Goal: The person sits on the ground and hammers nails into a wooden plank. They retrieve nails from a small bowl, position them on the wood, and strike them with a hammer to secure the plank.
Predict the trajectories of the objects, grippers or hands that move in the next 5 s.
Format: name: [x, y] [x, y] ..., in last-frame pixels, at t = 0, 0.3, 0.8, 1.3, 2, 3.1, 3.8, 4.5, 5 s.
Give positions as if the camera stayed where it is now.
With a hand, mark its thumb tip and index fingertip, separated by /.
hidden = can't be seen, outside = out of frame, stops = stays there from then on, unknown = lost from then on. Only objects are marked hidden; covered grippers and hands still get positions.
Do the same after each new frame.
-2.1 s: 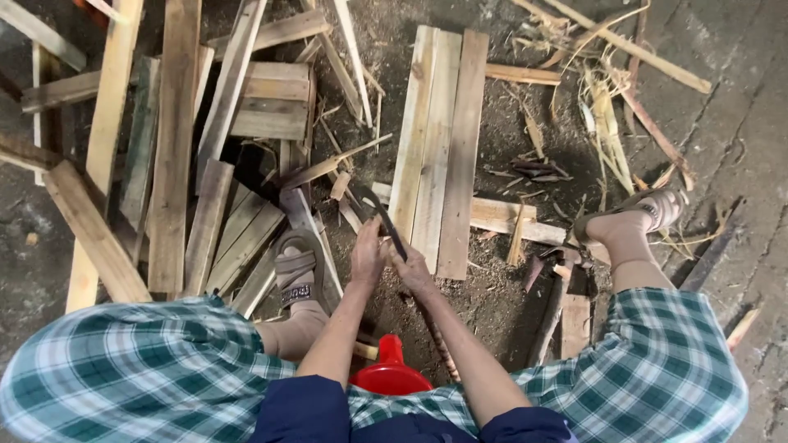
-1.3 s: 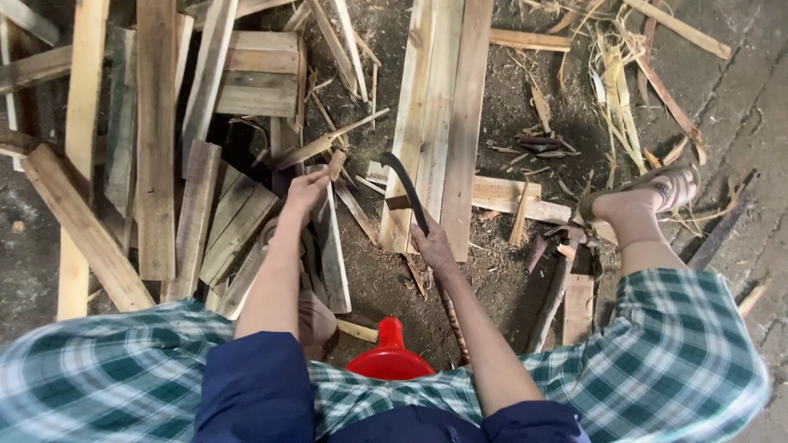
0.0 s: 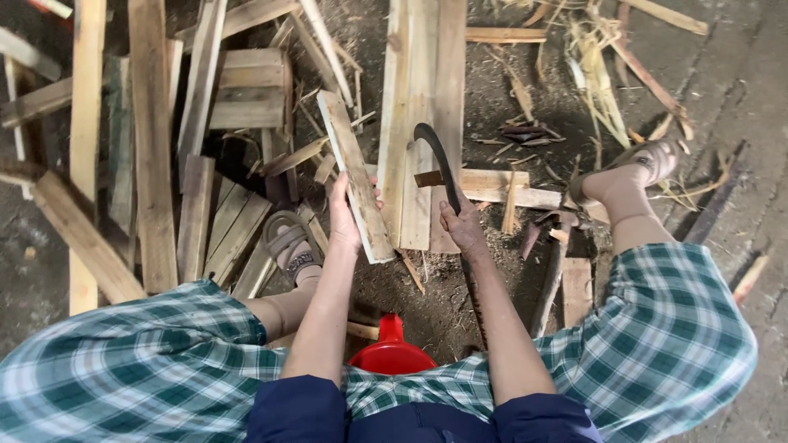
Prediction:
curved billhook knife: [453, 203] [507, 210] [520, 219] [515, 215] [535, 224] [541, 217] [518, 210] [530, 208] [530, 214]
short plank with a white edge: [355, 176] [425, 180] [476, 131] [498, 102] [533, 110] [494, 192] [499, 178] [491, 183] [458, 152]
small brown wood strip: [430, 178] [485, 179] [504, 194] [499, 191] [523, 197] [528, 190] [506, 186] [517, 184] [516, 188]
left hand: [348, 172]/[349, 168] [424, 175]/[432, 171] [440, 159]/[476, 146] [445, 152]/[498, 140] [478, 148]/[530, 140] [496, 211]/[485, 200] [500, 212]/[488, 174] [492, 219]/[473, 188] [470, 196]/[440, 172]
right hand: [440, 201]/[437, 188] [487, 206]/[486, 213] [505, 220]/[502, 213] [500, 213]/[496, 222] [523, 222]/[532, 201] [526, 217]/[535, 196] [509, 212]/[521, 189] [516, 213]/[531, 188] [516, 215]/[529, 194]

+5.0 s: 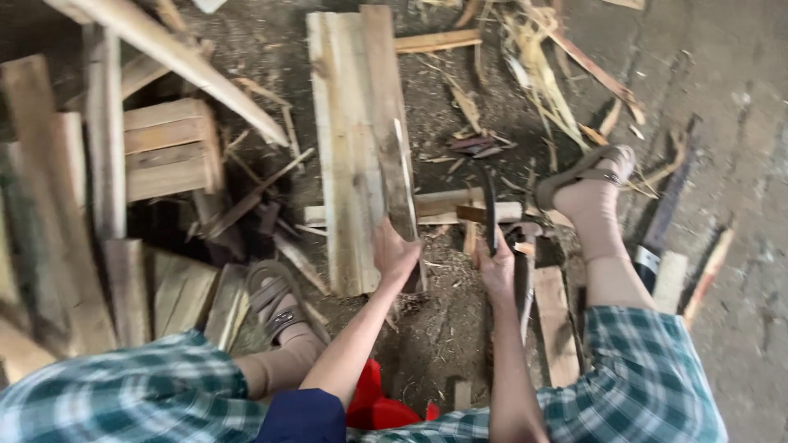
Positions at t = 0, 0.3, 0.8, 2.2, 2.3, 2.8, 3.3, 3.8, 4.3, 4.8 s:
curved billhook knife: [491, 240] [477, 230] [475, 233] [459, 228] [462, 229] [438, 231] [458, 226] [455, 225] [451, 228] [464, 233]
short plank with a white edge: [400, 203] [284, 209] [248, 172] stops
small brown wood strip: [473, 214] [454, 210] [454, 210] [447, 209] [448, 205] [447, 207] [446, 209] [441, 207] [437, 219] [457, 228]
left hand: [423, 240]/[389, 215] [328, 239]/[290, 231] [318, 191]/[296, 169] [451, 219]/[450, 211] [451, 214]/[450, 210] [421, 224]/[425, 203] [449, 214]/[448, 197] [441, 209]/[444, 198] [415, 215]/[418, 192] [368, 186]/[356, 164]
right hand: [478, 243]/[487, 219] [462, 234]/[457, 234] [459, 232]/[457, 239] [447, 236]/[447, 222] [449, 234]/[450, 217] [420, 231]/[427, 221] [447, 235]/[449, 214] [446, 231]/[448, 208] [443, 231]/[448, 213] [450, 240]/[456, 213]

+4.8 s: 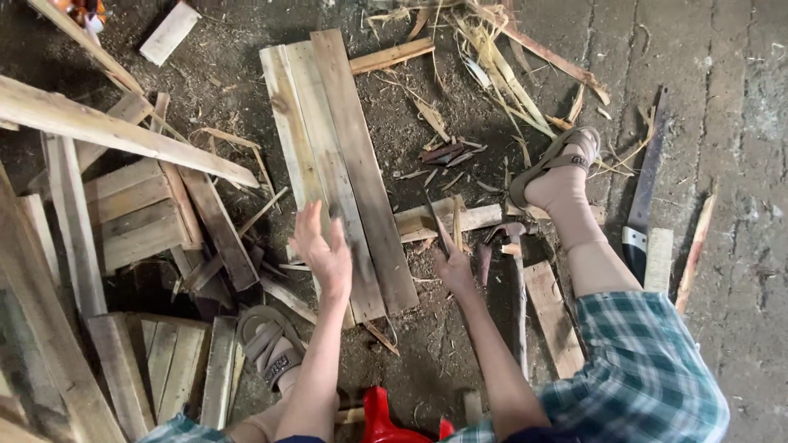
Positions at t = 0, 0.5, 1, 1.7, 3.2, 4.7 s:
curved billhook knife: [446, 247] [437, 242] [427, 248] [424, 256] [494, 262] [491, 278]
small brown wood strip: [438, 242] [429, 227] [424, 232] [413, 244] [361, 246] [374, 316]
split-off wood strip: hidden hidden hidden hidden [513, 252] [430, 227]
left hand: [340, 220]/[323, 201] [327, 227]/[317, 213] [329, 234]/[320, 219] [438, 248]/[390, 217] [302, 242]/[381, 213] [389, 299]/[385, 309]
right hand: [432, 256]/[435, 228] [426, 253]/[430, 224] [420, 253]/[418, 252] [418, 267]/[427, 241] [483, 270]/[511, 254] [449, 228]/[456, 219]

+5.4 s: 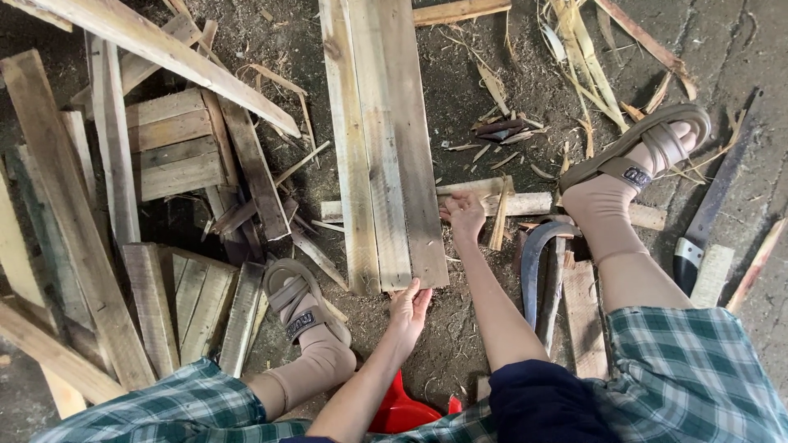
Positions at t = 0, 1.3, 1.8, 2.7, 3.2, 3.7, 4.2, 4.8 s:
right hand: [450, 199]/[454, 193] [445, 204]/[447, 192] [456, 202]/[454, 192] [441, 208]/[444, 195] [444, 210]/[447, 196] [467, 207]/[470, 190] [448, 204]/[449, 192] [439, 201]/[441, 193]

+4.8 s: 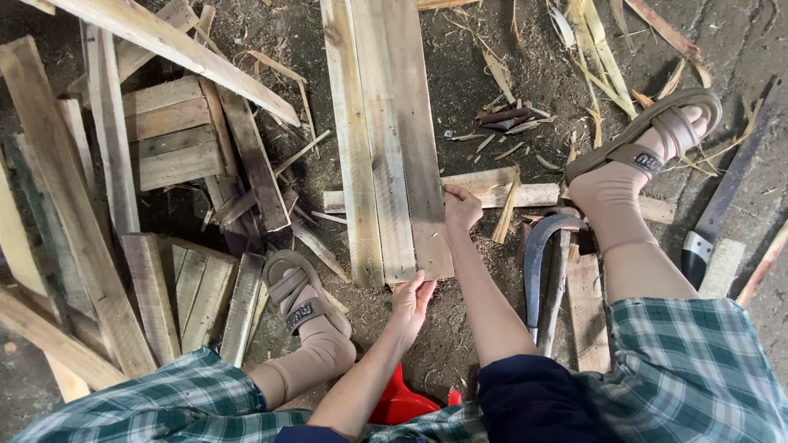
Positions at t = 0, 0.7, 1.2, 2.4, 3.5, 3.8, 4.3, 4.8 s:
right hand: [443, 195]/[445, 187] [442, 231]/[438, 232] [441, 229]/[440, 232] [453, 232]/[450, 238] [426, 219]/[442, 191] [423, 218]/[440, 192] [426, 217]/[443, 193] [428, 215]/[441, 195]

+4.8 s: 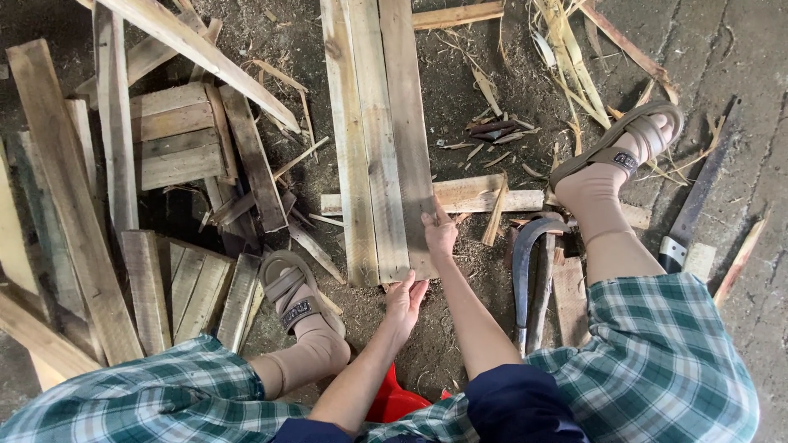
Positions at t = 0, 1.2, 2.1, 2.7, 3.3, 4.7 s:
small bowl of nails: hidden hidden hidden outside outside [342, 303]
left hand: [412, 269]/[405, 282] [410, 267]/[407, 280] [411, 266]/[408, 278] [417, 284]/[413, 283] outside [317, 315]/[322, 251]
right hand: [419, 216]/[431, 197] [426, 213]/[431, 203] [416, 213]/[433, 215] [450, 223]/[452, 226] [478, 228]/[478, 224] [397, 292]/[390, 278]

